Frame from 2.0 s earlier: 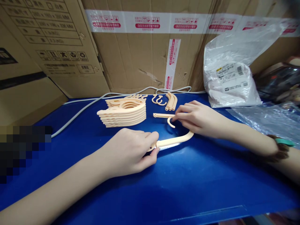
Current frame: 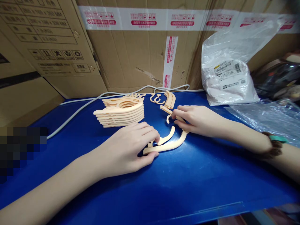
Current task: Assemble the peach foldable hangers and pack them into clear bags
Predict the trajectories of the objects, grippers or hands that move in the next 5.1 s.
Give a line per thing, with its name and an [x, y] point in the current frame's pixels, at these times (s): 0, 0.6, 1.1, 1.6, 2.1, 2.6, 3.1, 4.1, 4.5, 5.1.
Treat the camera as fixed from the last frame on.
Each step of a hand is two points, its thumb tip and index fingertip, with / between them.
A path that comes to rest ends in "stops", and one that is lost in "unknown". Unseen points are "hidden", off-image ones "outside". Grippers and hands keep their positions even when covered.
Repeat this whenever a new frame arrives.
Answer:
peach foldable hanger: [171, 134] [169, 139] [160, 149] [156, 149] [153, 141] [153, 140] [153, 141] [154, 144] [158, 141] [155, 132]
peach notched hanger end piece: [136, 96] [136, 96] [136, 96] [136, 96] [137, 95] [137, 95] [163, 72] [181, 126] [177, 125] [177, 126]
left hand: [155, 151]/[160, 145] [148, 135]/[157, 127] [157, 140]/[155, 127] [148, 141]/[156, 131] [146, 134]/[155, 132] [147, 134]/[154, 132] [147, 135]/[155, 134] [163, 146]/[163, 138] [166, 151]/[162, 153] [161, 137]/[158, 142]
right hand: [176, 121]/[172, 120] [172, 134]/[174, 135] [166, 152]/[172, 150] [162, 107]/[159, 106] [147, 93]/[144, 94] [145, 92]/[144, 92] [177, 72]/[178, 75] [173, 130]/[182, 136] [174, 125]/[176, 132] [175, 124]/[184, 134]

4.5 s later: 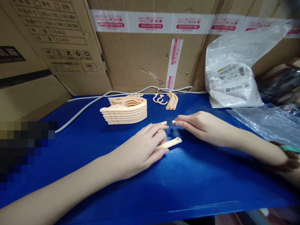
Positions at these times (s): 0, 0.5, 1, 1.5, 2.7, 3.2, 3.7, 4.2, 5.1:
peach foldable hanger: [160, 139] [158, 130] [158, 130] [159, 131] [160, 134] [161, 135] [160, 146] [160, 141] [158, 154]
peach notched hanger end piece: [179, 124] [180, 124] [182, 126] [182, 128] [184, 134] [185, 137] [189, 145] [177, 133] [171, 162]
left hand: [168, 148]/[164, 150] [164, 135]/[160, 139] [163, 136]/[160, 138] [163, 139]/[162, 143] [163, 143]/[164, 145] [164, 144]/[164, 147] [158, 140]/[164, 134] [159, 140]/[164, 127] [160, 138]/[165, 126]
right hand: [176, 125]/[178, 131] [177, 123]/[185, 133] [174, 130]/[181, 136] [175, 132]/[175, 137] [176, 139]/[173, 138] [178, 140]/[174, 139] [192, 160]/[189, 161] [189, 144]/[187, 146] [172, 183]/[178, 169]

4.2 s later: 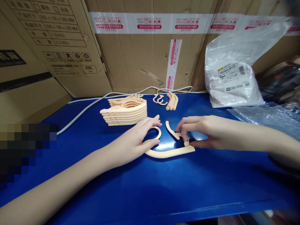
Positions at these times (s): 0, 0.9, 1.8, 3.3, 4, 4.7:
peach foldable hanger: [160, 142] [159, 155] [161, 141] [169, 148] [166, 130] [132, 96]
peach notched hanger end piece: [177, 134] [171, 164] [173, 139] [157, 151] [155, 138] [119, 104]
left hand: [159, 141]/[164, 128] [161, 139]/[165, 127] [159, 141]/[165, 128] [168, 171]/[167, 128] [164, 147]/[166, 117] [131, 107]/[126, 77]
right hand: [189, 145]/[187, 146] [173, 185]/[179, 171] [174, 146]/[172, 139] [176, 140]/[171, 133] [176, 124]/[181, 132] [175, 134]/[169, 129]

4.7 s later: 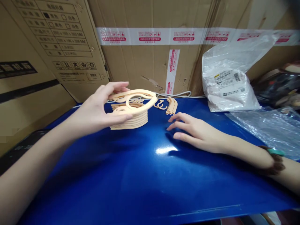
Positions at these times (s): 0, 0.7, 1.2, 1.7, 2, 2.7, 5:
peach foldable hanger: [134, 103] [127, 108] stops
left hand: [133, 113]/[129, 85] [125, 114]/[125, 96] [126, 116]/[127, 95] [126, 116]/[127, 95] [126, 116]/[127, 96] [101, 127]/[101, 118] [114, 128]/[111, 127]
right hand: [174, 137]/[168, 133] [171, 147]/[165, 135] stops

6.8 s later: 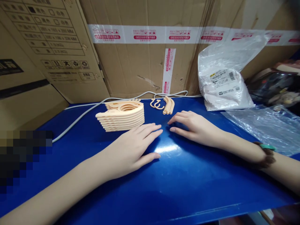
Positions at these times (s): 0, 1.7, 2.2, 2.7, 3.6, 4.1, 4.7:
peach hanger hook: [159, 105] [159, 105] [159, 105] [157, 104] [178, 99] [165, 132] [156, 129]
peach notched hanger end piece: [131, 101] [135, 99] [147, 105] stops
left hand: [161, 155]/[164, 133] [158, 155]/[157, 130] [159, 153]/[158, 130] [159, 154]/[157, 131] [159, 155]/[162, 136] [162, 146]/[160, 138] [164, 147]/[154, 153]
right hand: [171, 130]/[168, 126] [139, 108]/[137, 110] [153, 97]/[150, 99] [156, 105]/[160, 106] [178, 100]/[180, 101] [170, 124]/[169, 127] [173, 110]/[164, 105]

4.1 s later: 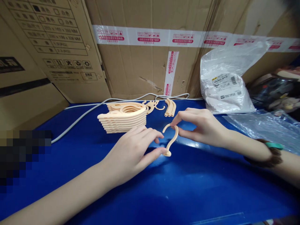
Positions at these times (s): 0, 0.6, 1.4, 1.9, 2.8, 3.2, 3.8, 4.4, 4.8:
peach hanger hook: [172, 137] [162, 133] [161, 133] [162, 132] [161, 129] [162, 125] [167, 124] [168, 117] [172, 119]
curved peach hanger arm: [168, 108] [168, 108] [168, 108] [168, 108] [164, 126] [160, 153] [161, 154] [154, 156] [153, 147]
left hand: [167, 150]/[163, 142] [168, 151]/[157, 157] [166, 151]/[156, 155] [166, 151]/[156, 155] [165, 147]/[156, 151] [162, 141]/[154, 148] [168, 149]/[160, 149] [161, 148]/[146, 156] [157, 149]/[162, 142]
right hand: [174, 128]/[173, 130] [176, 113]/[166, 107] [177, 105]/[175, 105] [178, 106]/[172, 107] [164, 135]/[161, 133] [161, 169]/[155, 166] [168, 127]/[170, 135] [170, 119]/[168, 125] [170, 122]/[168, 124]

